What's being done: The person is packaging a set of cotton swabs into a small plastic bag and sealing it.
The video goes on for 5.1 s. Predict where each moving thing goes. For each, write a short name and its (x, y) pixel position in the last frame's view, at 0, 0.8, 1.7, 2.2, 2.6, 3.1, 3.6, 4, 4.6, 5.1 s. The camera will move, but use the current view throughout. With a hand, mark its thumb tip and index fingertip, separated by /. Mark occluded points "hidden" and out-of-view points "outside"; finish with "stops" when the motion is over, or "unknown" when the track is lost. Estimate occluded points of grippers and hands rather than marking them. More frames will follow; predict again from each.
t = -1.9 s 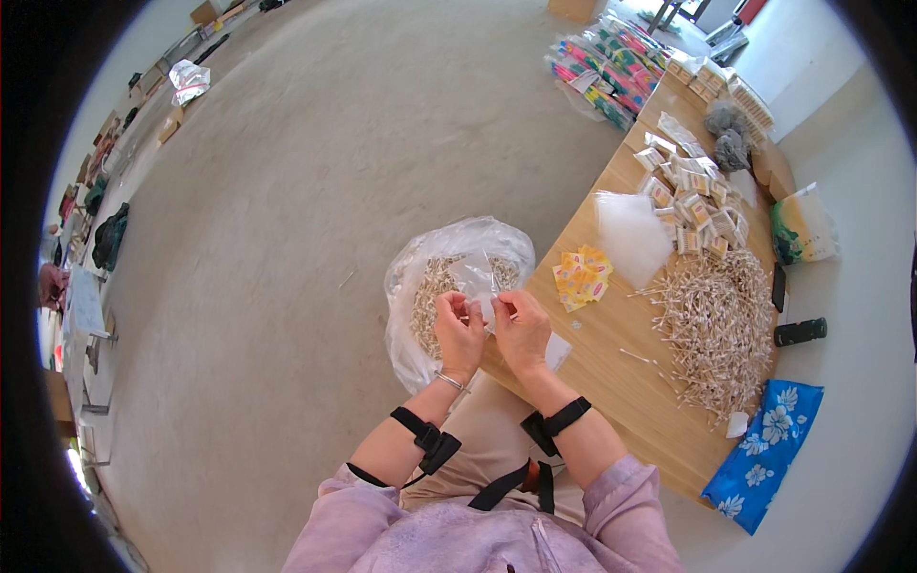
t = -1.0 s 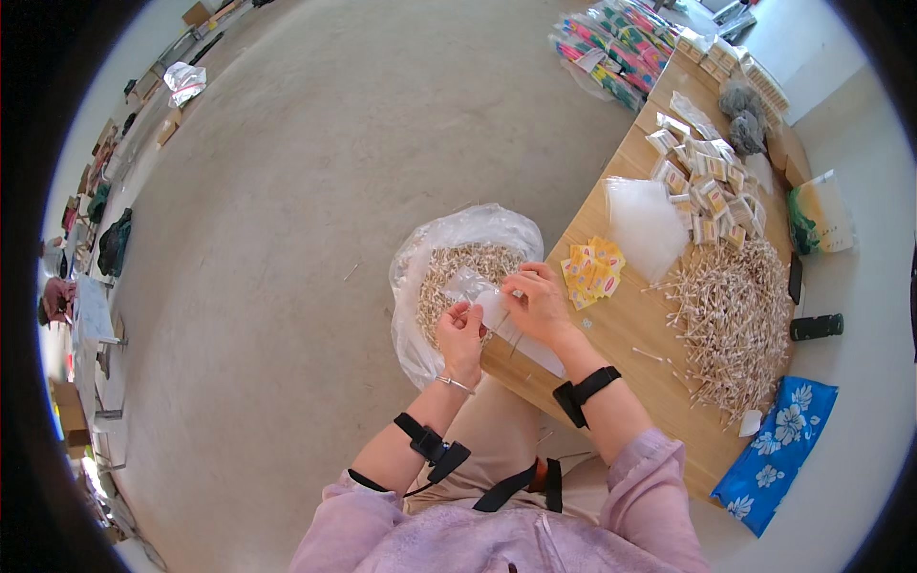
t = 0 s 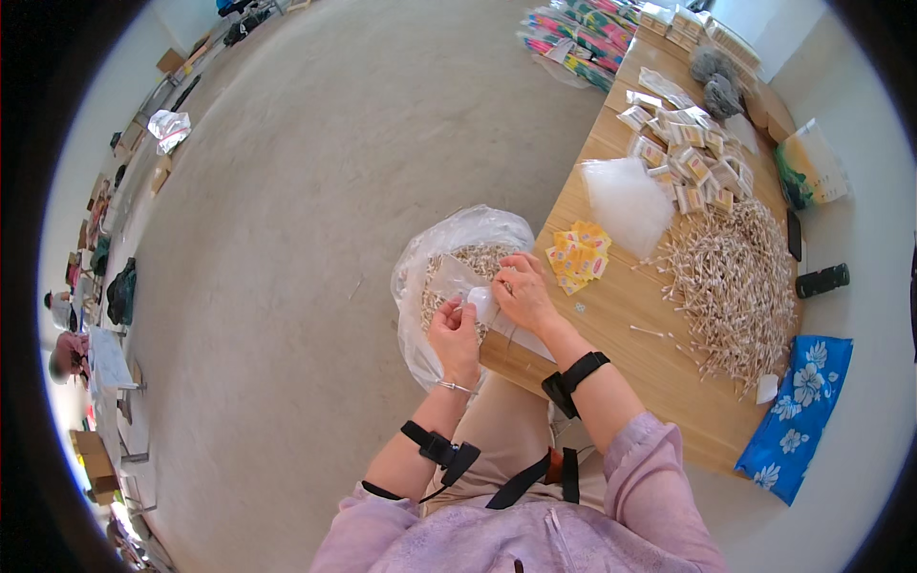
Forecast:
small clear plastic bag: (457, 281) (453, 277) (456, 291) (456, 290) (458, 290) (463, 289) (466, 292) (486, 302) stops
bunch of cotton swabs: hidden hidden hidden hidden hidden hidden hidden hidden (669, 271) (652, 331)
left hand: (472, 303)/(463, 299) (456, 288)/(454, 290) (483, 312)/(473, 305) (480, 311)/(473, 302) (481, 311)/(470, 302) (471, 309)/(464, 303) (493, 322)/(478, 312) (488, 319)/(458, 291) (565, 344)/(565, 304) (618, 349)/(629, 316)
right hand: (498, 284)/(497, 282) (493, 285)/(492, 284) (494, 283)/(495, 285) (494, 283)/(496, 285) (500, 286)/(500, 288) (500, 286)/(500, 288) (502, 286)/(504, 288) (523, 293)/(518, 287) (654, 274)/(664, 251) (635, 359)/(649, 332)

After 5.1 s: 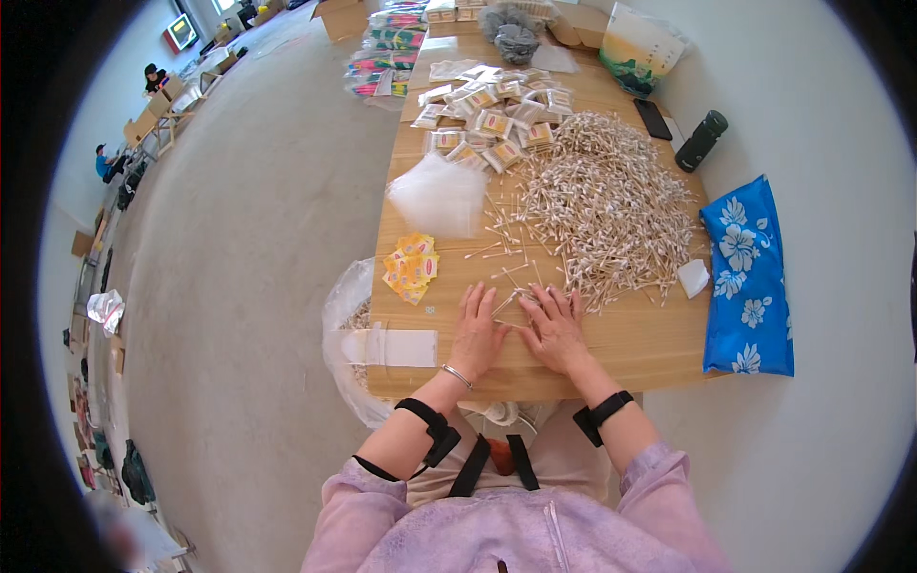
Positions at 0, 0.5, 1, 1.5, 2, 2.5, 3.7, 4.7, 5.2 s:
bunch of cotton swabs: (527, 294) (551, 290) (549, 281) (546, 283) (532, 285) (493, 309) (508, 316) (496, 320) (501, 323)
left hand: (503, 327)/(493, 292) (493, 282)/(491, 259) (516, 255)/(524, 237) (510, 305)/(508, 278) (493, 324)/(492, 318) (488, 318)/(481, 297) (495, 323)/(491, 308) (468, 316)/(464, 288) (497, 332)/(493, 310)
right hand: (525, 327)/(525, 296) (552, 312)/(563, 283) (550, 312)/(562, 291) (561, 303)/(565, 295) (546, 283)/(544, 272) (505, 316)/(504, 304) (534, 313)/(534, 308) (515, 316)/(512, 311) (515, 287)/(517, 282)

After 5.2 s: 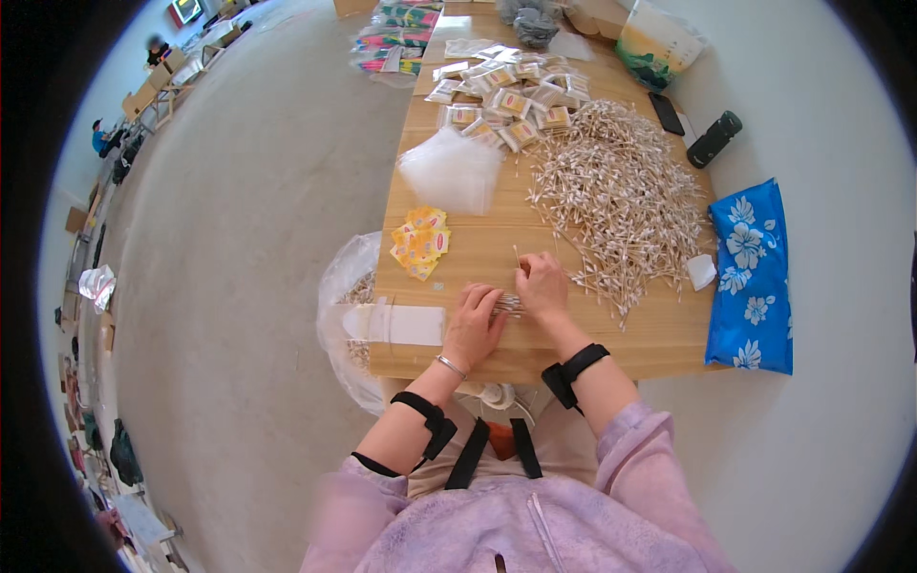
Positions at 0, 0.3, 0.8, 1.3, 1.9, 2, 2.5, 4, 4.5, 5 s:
bunch of cotton swabs: (506, 304) (505, 302) (507, 306) (518, 300) (488, 302) (495, 303) (495, 303) (489, 306) stops
left hand: (501, 312)/(499, 290) (476, 296)/(465, 268) (495, 307)/(487, 275) (512, 316)/(499, 274) (453, 288)/(451, 268) (449, 284)/(448, 264) (464, 284)/(464, 266) (451, 284)/(462, 266) unknown
right hand: (521, 268)/(523, 263) (533, 282)/(526, 273) (541, 293)/(539, 270) (528, 326)/(539, 288) (486, 338)/(504, 285) (502, 324)/(522, 274) (521, 292)/(536, 268) (517, 283)/(513, 264) (503, 290)/(501, 271) (479, 339)/(498, 290)

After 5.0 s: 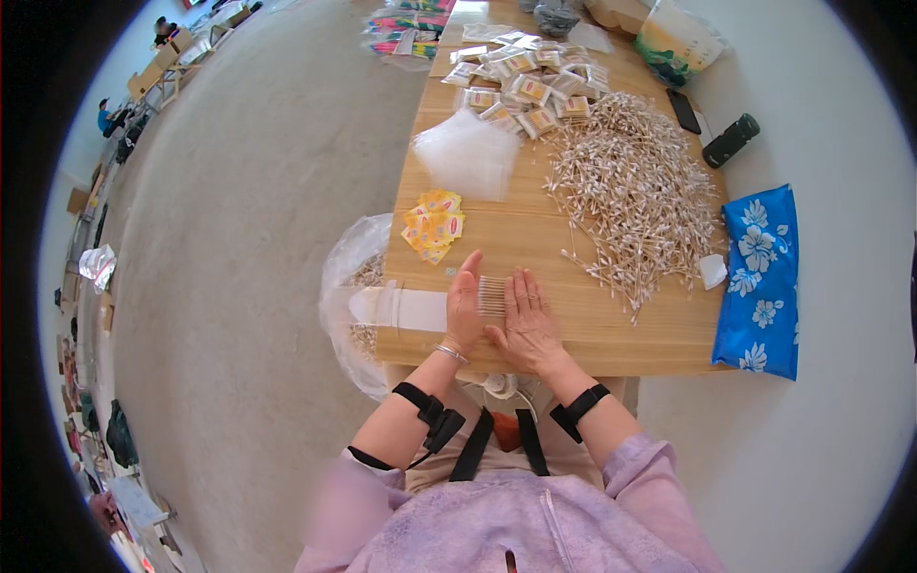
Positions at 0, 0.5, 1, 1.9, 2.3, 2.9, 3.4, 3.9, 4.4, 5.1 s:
bunch of cotton swabs: (496, 297) (493, 295) (491, 296) (493, 296) (494, 297) (499, 298) (496, 301) (489, 306) (457, 307) (423, 309)
left hand: (462, 271)/(474, 253) (493, 345)/(489, 307) (506, 350)/(490, 307) (508, 336)/(488, 291) (508, 332)/(487, 289) (494, 321)/(487, 282) (490, 320)/(484, 282) (474, 291)/(469, 268) (436, 284)/(445, 267) (397, 286)/(410, 270)

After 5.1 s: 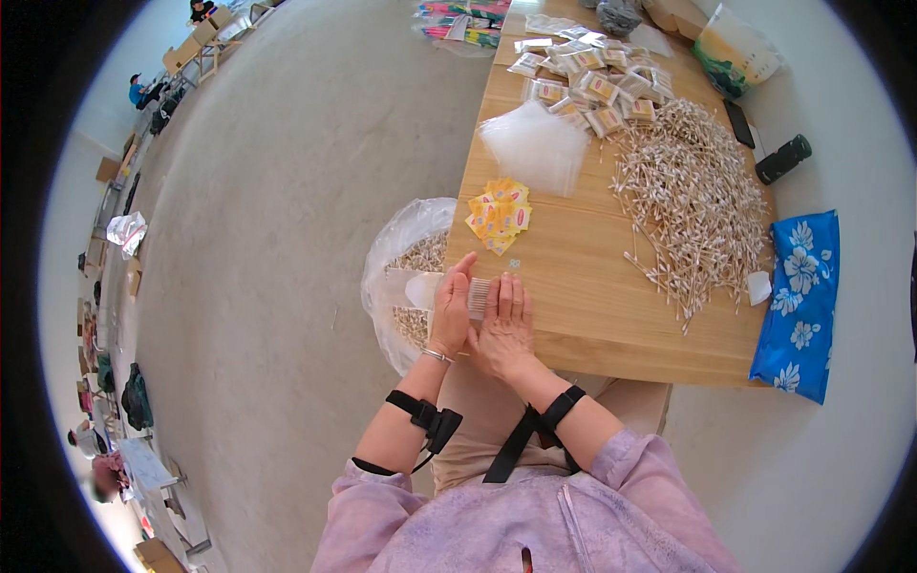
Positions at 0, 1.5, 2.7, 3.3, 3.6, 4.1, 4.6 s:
small clear plastic bag: (415, 289) (425, 293) (442, 294) (442, 291) (447, 289) (440, 288) (424, 291)
bunch of cotton swabs: (481, 298) (447, 295) (446, 296) (447, 291) (445, 288) (440, 288) (424, 291)
yellow label card: hidden hidden (524, 223) (471, 285) (461, 289) (441, 287) (421, 290)
left hand: (459, 272)/(472, 257) (432, 312)/(440, 273) (427, 276)/(432, 281) (426, 271)/(433, 276) (427, 269)/(433, 274) (425, 270)/(431, 275) (404, 271)/(404, 271)
right hand: (468, 327)/(498, 280) (438, 329)/(467, 279) (523, 219)/(546, 220) (480, 276)/(487, 283) (465, 284)/(473, 292) (446, 285)/(455, 296) (539, 277)/(558, 269)

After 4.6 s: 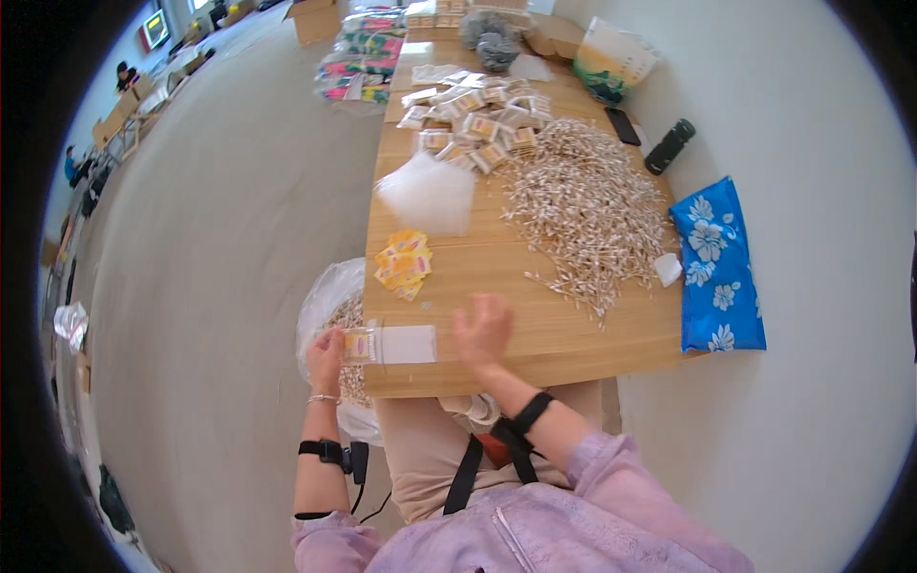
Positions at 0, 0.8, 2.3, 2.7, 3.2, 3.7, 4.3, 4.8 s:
bunch of cotton swabs: hidden (510, 279) (523, 275) (511, 288) (500, 308) (504, 303) (501, 307) (491, 318)
left hand: (339, 330)/(339, 330) (493, 317)/(490, 291) (477, 294)/(472, 288) (484, 317)/(484, 313) (483, 305)/(477, 294) (476, 302)/(474, 298) (480, 313)/(480, 308) (494, 327)/(491, 305)
right hand: (460, 312)/(476, 302) (524, 300)/(527, 281) (547, 280)/(551, 271) (514, 289)/(515, 280) (521, 304)/(517, 291) (540, 292)/(538, 288) (530, 295)/(528, 292) (502, 309)/(501, 305)

